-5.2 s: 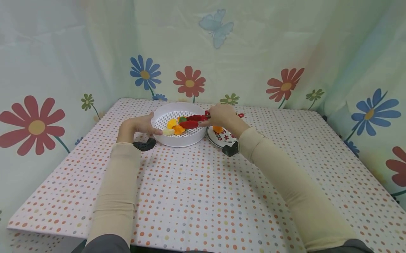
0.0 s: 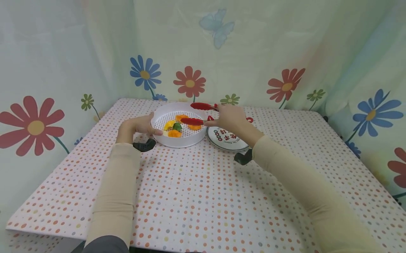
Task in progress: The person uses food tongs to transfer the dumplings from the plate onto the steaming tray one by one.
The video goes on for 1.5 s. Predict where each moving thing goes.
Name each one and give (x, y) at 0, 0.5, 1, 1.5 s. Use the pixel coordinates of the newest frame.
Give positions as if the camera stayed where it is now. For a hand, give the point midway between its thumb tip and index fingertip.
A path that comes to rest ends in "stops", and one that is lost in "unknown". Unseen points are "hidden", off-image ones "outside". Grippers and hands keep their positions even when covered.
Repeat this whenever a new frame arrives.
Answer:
red food tongs: (209, 115) (238, 128) (239, 132) (240, 133)
right hand: (222, 118) (252, 129) (253, 134) (254, 131)

